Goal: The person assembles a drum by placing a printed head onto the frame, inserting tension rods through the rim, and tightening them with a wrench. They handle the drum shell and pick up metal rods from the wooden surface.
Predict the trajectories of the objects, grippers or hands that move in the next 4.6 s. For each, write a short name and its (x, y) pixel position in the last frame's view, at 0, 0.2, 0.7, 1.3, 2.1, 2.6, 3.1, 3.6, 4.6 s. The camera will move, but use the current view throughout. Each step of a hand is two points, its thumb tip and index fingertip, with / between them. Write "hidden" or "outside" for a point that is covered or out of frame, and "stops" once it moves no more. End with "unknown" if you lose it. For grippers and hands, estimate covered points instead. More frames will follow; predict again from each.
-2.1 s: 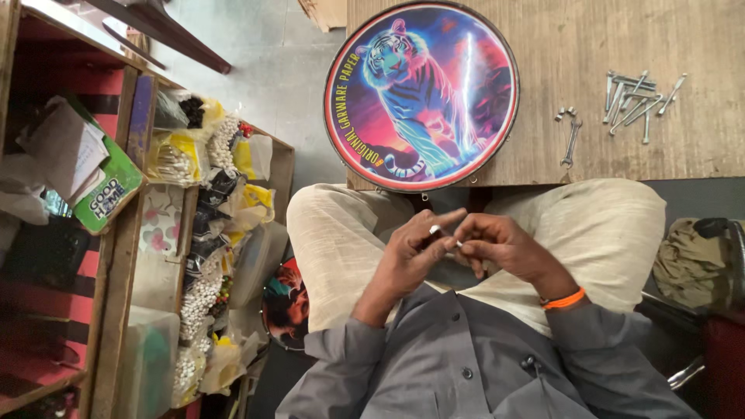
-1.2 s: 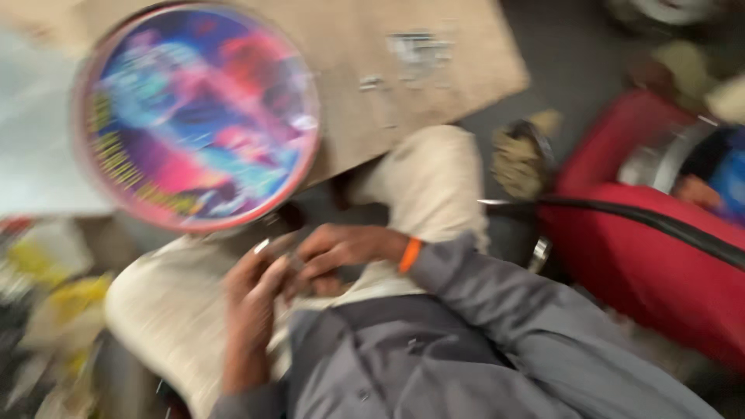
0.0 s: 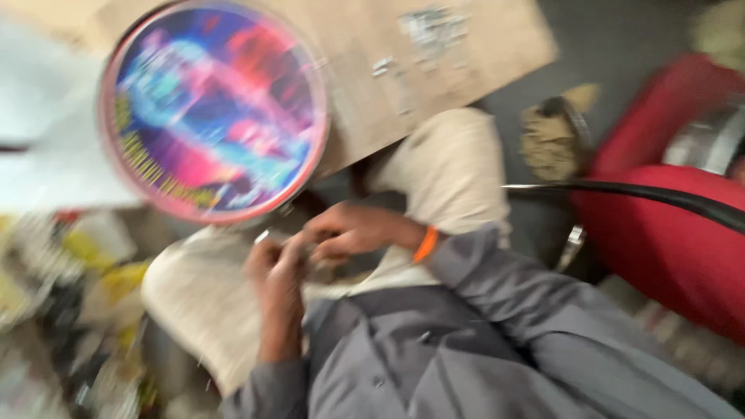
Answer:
drum with tiger-print head: (214, 112) (214, 112) (214, 112) (214, 112) (234, 130) (235, 130) (234, 128) (234, 125) (230, 121)
hooked metal tension rod: (279, 242) (289, 248) (292, 228) (328, 209) (338, 161) (338, 162) (325, 161) (334, 157) (330, 154)
left hand: (296, 237)/(291, 257) (303, 248)/(314, 245) (315, 235)/(294, 255) (338, 233)/(331, 232) (308, 189)/(304, 177) (330, 172)/(326, 159) (315, 173)/(312, 153) (323, 177)/(327, 159) (322, 170)/(325, 155)
right hand: (317, 257)/(316, 257) (323, 259)/(300, 255) (326, 223)/(323, 219) (330, 216)/(332, 210) (335, 162)/(345, 157) (336, 166)/(342, 160) (334, 168)/(340, 161) (359, 158)/(351, 150) (335, 166)/(336, 158)

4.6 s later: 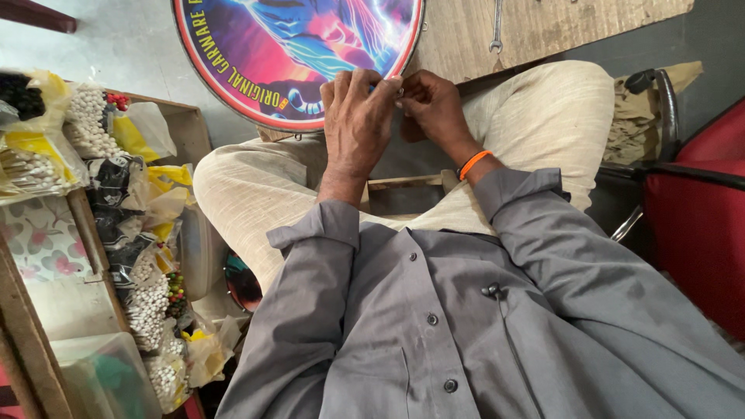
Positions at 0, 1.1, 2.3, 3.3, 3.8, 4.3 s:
right hand: (398, 102)/(400, 93) (394, 99)/(405, 83) (395, 89)/(406, 77) (402, 101)/(413, 84) (400, 95)/(408, 83) (403, 101)/(413, 75)

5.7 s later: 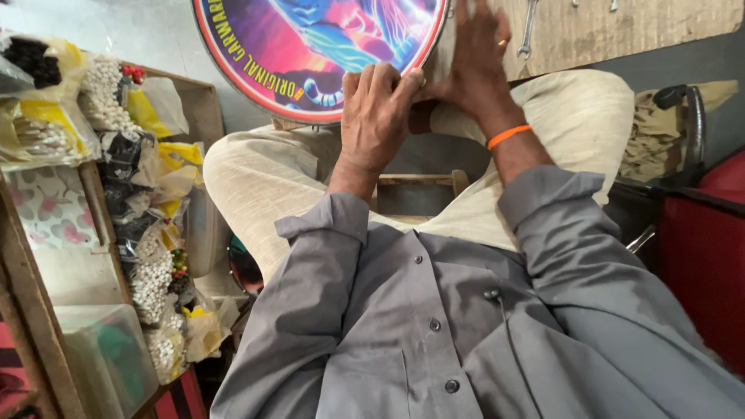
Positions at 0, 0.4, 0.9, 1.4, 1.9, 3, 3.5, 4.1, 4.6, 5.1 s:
right hand: (422, 97)/(467, 9) (426, 95)/(469, 3) (438, 80)/outside (448, 60)/outside (433, 85)/outside (406, 90)/(419, 73) (410, 90)/(414, 76) (411, 92)/(427, 74) (412, 85)/(424, 73) (408, 87)/(424, 72)

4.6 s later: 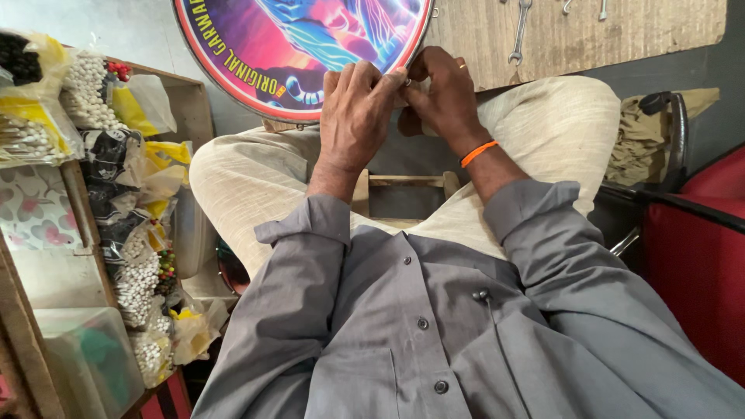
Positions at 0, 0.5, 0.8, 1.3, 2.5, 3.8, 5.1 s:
drum with tiger-print head: (303, 26) (299, 28) (299, 31) (294, 30) (307, 29) (298, 21) (271, 31)
hooked metal tension rod: (603, 9) (603, 9) (603, 9) (603, 9) (603, 9) outside (331, 188)
left hand: (392, 89)/(401, 71) (398, 91)/(401, 70) (394, 89)/(402, 69) (395, 87)/(403, 64) (266, 115)/(266, 119) (307, 116)/(320, 127) (372, 171)/(363, 182)
right hand: (404, 86)/(416, 75) (400, 88)/(416, 74) (406, 86)/(414, 73) (409, 82)/(415, 69) (463, 75)/(453, 59) (619, 8)/(610, 13) (376, 194)/(377, 203)

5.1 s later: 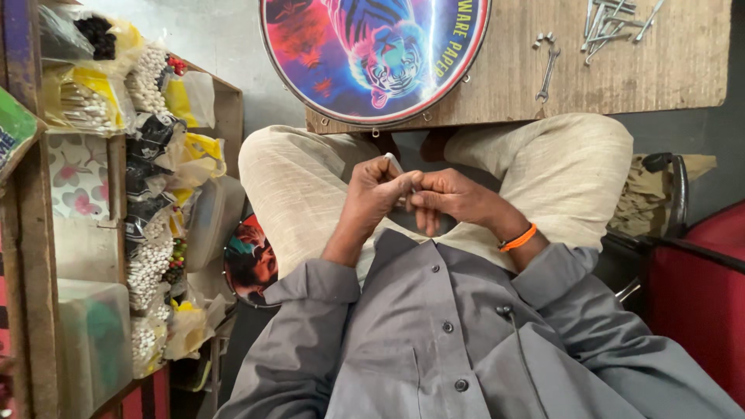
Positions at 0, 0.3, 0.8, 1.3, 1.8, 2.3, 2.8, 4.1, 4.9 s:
drum with tiger-print head: (375, 33) (375, 33) (375, 33) (375, 33) (375, 33) (375, 33) (375, 33) (375, 33) (393, 18)
hooked metal tension rod: (402, 172) (402, 168) (402, 163) (410, 161) (454, 151) (489, 157) (482, 161) (443, 185) (470, 158)
green Good Home booklet with papers: (14, 134) (14, 134) (14, 134) (14, 134) (14, 134) (14, 134) (20, 139) (5, 173) (5, 173)
left hand: (417, 172)/(406, 183) (413, 173)/(405, 179) (411, 168)/(397, 177) (431, 179)/(417, 168) (467, 169)/(461, 157) (140, 143)/(158, 136) (48, 157)/(63, 156) (387, 186)/(379, 158) (413, 147)/(412, 130)
right hand: (415, 196)/(412, 206) (419, 195)/(416, 208) (419, 199)/(417, 213) (428, 179)/(434, 165) (471, 145)/(483, 143) (503, 149)/(511, 146) (494, 148)/(500, 148) (454, 170)/(456, 160) (467, 153)/(479, 148)

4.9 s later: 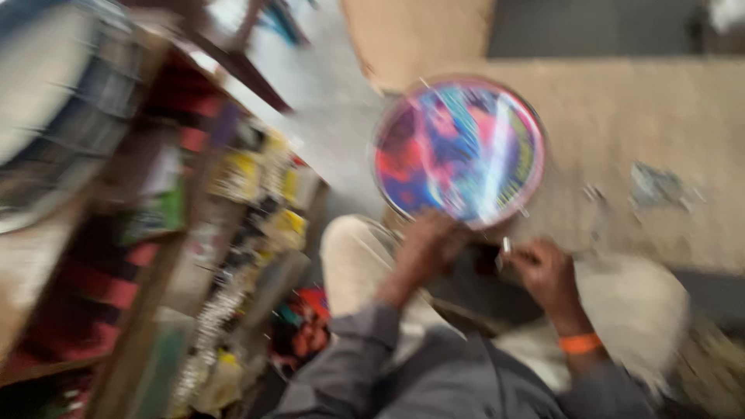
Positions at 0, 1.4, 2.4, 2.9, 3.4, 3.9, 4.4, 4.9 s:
drum with tiger-print head: (459, 151) (463, 146) (462, 150) (466, 150) stops
hooked metal tension rod: (504, 253) (504, 224) (499, 227) (497, 223) stops
left hand: (460, 241)/(461, 228) (492, 231)/(491, 221) (496, 222)/(492, 216) (487, 230)/(496, 214) stops
right hand: (506, 257)/(517, 255) (502, 227)/(510, 225) (499, 232)/(505, 230) (495, 234)/(506, 232) (508, 241)/(502, 232) (491, 237)/(490, 233) stops

